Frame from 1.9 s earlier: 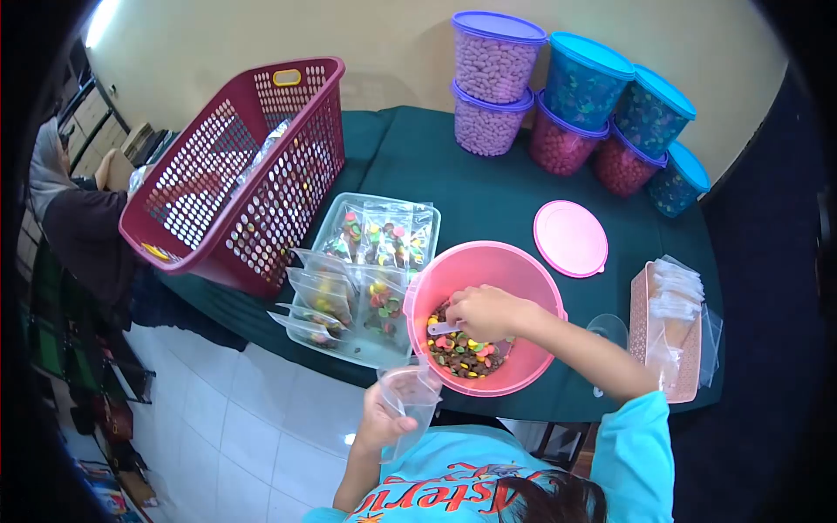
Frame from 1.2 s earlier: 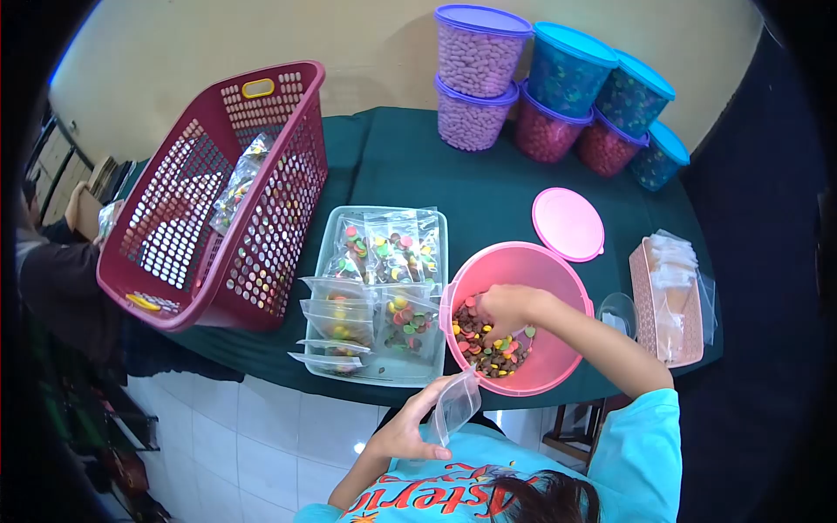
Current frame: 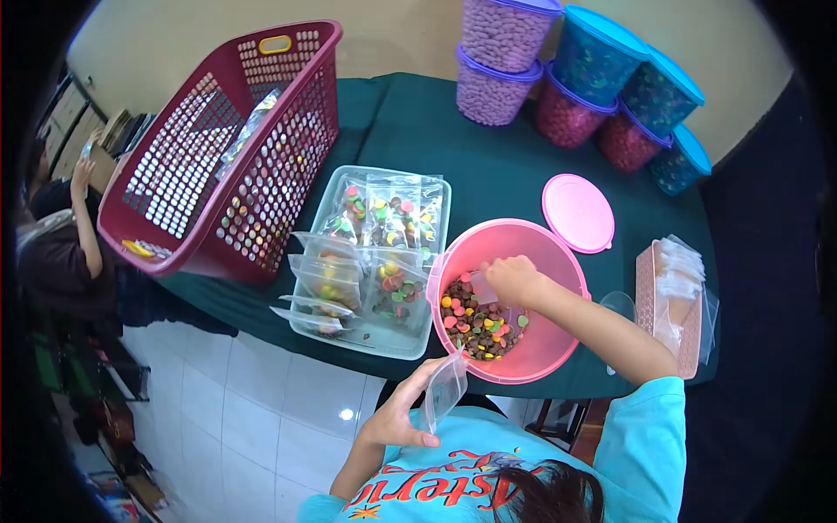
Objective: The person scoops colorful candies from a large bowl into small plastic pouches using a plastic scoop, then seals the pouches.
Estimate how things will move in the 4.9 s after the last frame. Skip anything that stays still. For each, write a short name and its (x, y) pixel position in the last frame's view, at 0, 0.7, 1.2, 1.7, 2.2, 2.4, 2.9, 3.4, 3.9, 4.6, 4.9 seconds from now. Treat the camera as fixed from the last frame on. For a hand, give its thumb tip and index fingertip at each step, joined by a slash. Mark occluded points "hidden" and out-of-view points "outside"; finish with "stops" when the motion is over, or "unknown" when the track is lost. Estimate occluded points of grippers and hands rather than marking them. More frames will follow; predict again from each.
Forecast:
translucent plastic scoop: (485, 286) (476, 288) (479, 310) (500, 312) (503, 317) (484, 322) (509, 340) (539, 360) (560, 291) (513, 285) (495, 307)
clear zip pouch: (443, 392) (460, 406) (457, 396) (441, 374) (447, 349) (451, 344) (464, 352) (500, 372) (498, 373) (472, 365) (471, 362)
left hand: (438, 452)/(450, 357) (466, 460)/(463, 369) (461, 449)/(459, 362) (469, 414)/(442, 337) (476, 388)/(448, 308) (483, 380)/(451, 301) (507, 381)/(465, 312) (539, 391)/(489, 333) (526, 400)/(481, 340) (492, 404)/(473, 332) (492, 402)/(473, 332)
right hand: (502, 298)/(490, 273) (488, 299)/(479, 284) (491, 302)/(468, 298) (522, 294)/(495, 292) (529, 310)/(521, 293) (510, 318)/(510, 292) (537, 325)/(533, 307) (568, 333)/(544, 295) (602, 287)/(586, 257) (513, 283)/(508, 272) (510, 302)/(504, 296)

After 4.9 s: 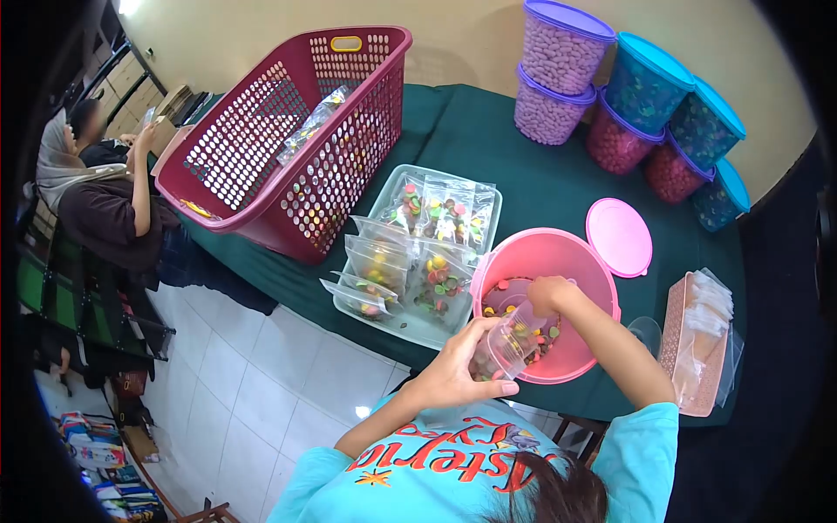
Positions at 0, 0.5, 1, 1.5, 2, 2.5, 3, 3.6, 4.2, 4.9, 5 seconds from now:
translucent plastic scoop: (530, 314) (525, 315) (548, 289) (519, 334) (559, 303) hidden hidden hidden (533, 312) stops
clear zip pouch: (501, 350) (500, 356) (508, 354) (506, 354) (501, 336) (538, 343) (529, 368) (513, 364) (502, 363) (505, 391) (495, 392)
left hand: (514, 390)/(507, 323) (519, 390)/(500, 323) (530, 385)/(497, 326) (535, 385)/(511, 323) (522, 375)/(491, 299) (526, 325)/(508, 287) (502, 342)/(506, 339) (519, 374)/(512, 332) (487, 343)/(494, 338) (495, 381)/(496, 375) (485, 377)/(486, 370)
right hand: (544, 310)/(539, 305) (533, 313)/(522, 312) (577, 273)/(572, 276) (555, 325)/(559, 313) (591, 293)/(591, 290) (577, 322)/(557, 323) (567, 328)/(549, 323) (548, 343)/(533, 332) (540, 346)/(528, 337) (516, 368)/(511, 363) (506, 367)/(503, 363)

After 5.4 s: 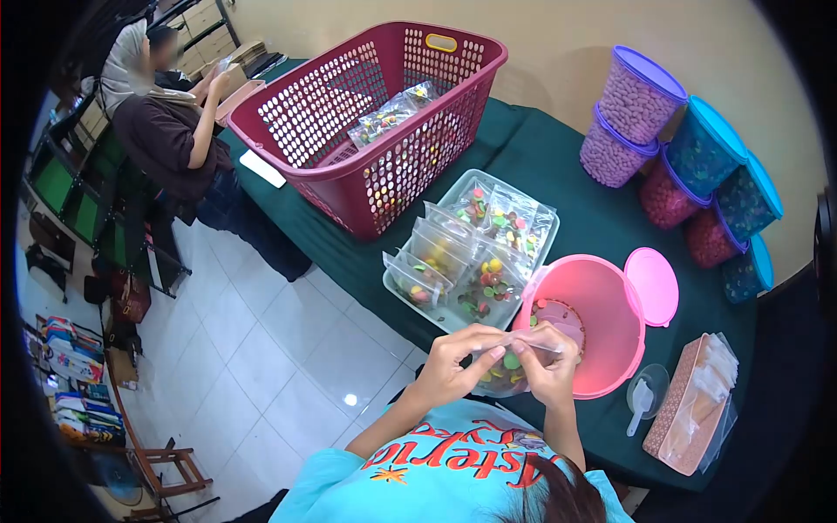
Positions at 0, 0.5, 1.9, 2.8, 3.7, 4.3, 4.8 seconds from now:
clear zip pouch: (504, 367) (447, 367) (478, 310) (471, 305) (478, 290) stops
left hand: (499, 352)/(506, 339) (432, 352)/(435, 346) (485, 344)/(464, 310) (489, 355)/(473, 316) (459, 367)/(468, 327) (477, 396)/(511, 388) (546, 453)/(570, 443)
right hand: (514, 346)/(512, 338) (474, 363)/(477, 359) (497, 311)/(502, 295) (504, 290)/(502, 265) (509, 324)/(513, 291) (537, 393)/(556, 382) (579, 441)/(594, 432)

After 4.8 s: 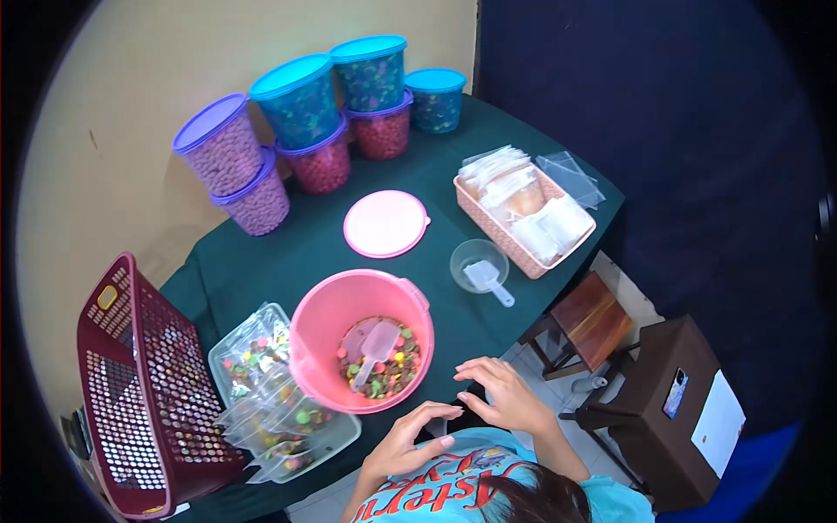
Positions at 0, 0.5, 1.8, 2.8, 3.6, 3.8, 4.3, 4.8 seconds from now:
clear zip pouch: hidden hidden (438, 306) (316, 404) (343, 403) (349, 379) (369, 351) (367, 397)
left hand: (454, 441)/(457, 412) (541, 330)/(536, 311) (514, 321)/(457, 294) (395, 452)/(357, 388) (282, 423)/(263, 394) (298, 428)/(281, 405) (336, 416)/(318, 408) (419, 391)/(352, 356)
right hand: (464, 397)/(462, 378) (558, 262)/(558, 244) (509, 325)/(502, 320) (384, 435)/(377, 434) (405, 382)/(384, 380) (413, 355)/(394, 352) (415, 314)/(407, 311) (405, 355)/(398, 359)

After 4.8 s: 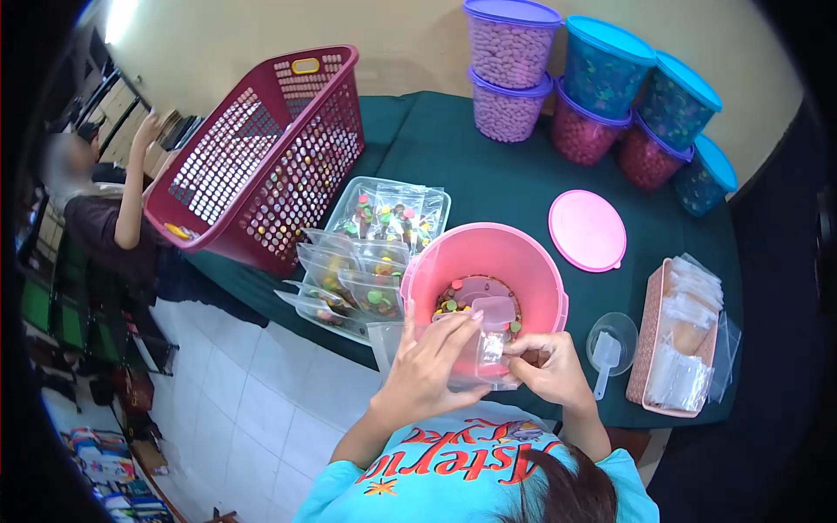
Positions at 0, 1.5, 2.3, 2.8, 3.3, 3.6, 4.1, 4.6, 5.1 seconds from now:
translucent plastic scoop: (489, 311) (497, 293) (463, 294) (457, 301) (466, 322) (480, 327) (483, 298) (455, 334) (442, 340)
clear zip pouch: (445, 353) (367, 347) (387, 383) (389, 367) (407, 371) (411, 364) (411, 351) (390, 347) (394, 346)
left hand: (482, 392)/(476, 318) (382, 389)/(357, 310) (402, 421)/(376, 347) (393, 406)/(389, 332) (413, 406)/(415, 332) (422, 400)/(410, 326) (432, 384)/(403, 313) (409, 378)/(389, 304) (410, 377)/(395, 307)
right hand: (508, 358)/(499, 354) (495, 310)/(502, 296) (463, 294)/(464, 284) (458, 296)/(457, 293) (476, 318)/(462, 318) (490, 318)/(473, 315) (503, 281)/(483, 275) (467, 333)/(466, 331) (448, 340)/(450, 334)

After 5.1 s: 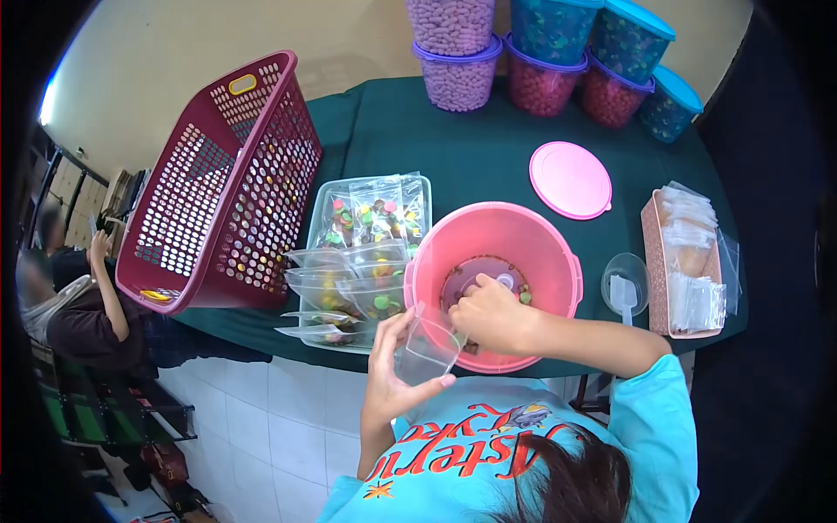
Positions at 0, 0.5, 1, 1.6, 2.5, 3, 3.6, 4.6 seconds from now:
translucent plastic scoop: (468, 329) (463, 330) (460, 330) (489, 313) (491, 290) (459, 341) (476, 286) (498, 314)
clear zip pouch: (425, 353) (411, 342) (408, 340) (405, 350) (422, 354) (443, 361) (434, 359) (432, 369)
left hand: (452, 380)/(413, 311) (427, 367)/(399, 305) (424, 363)/(398, 304) (421, 379)/(396, 310) (448, 387)/(407, 316) (477, 381)/(438, 310) (460, 394)/(419, 318) (454, 408)/(415, 325)
right hand: (474, 327)/(473, 321) (475, 334)/(471, 324) (477, 329)/(471, 319) (507, 296)/(493, 293) (513, 274)/(495, 269) (489, 338)/(479, 319) (486, 282)/(485, 273) (508, 301)/(501, 300)

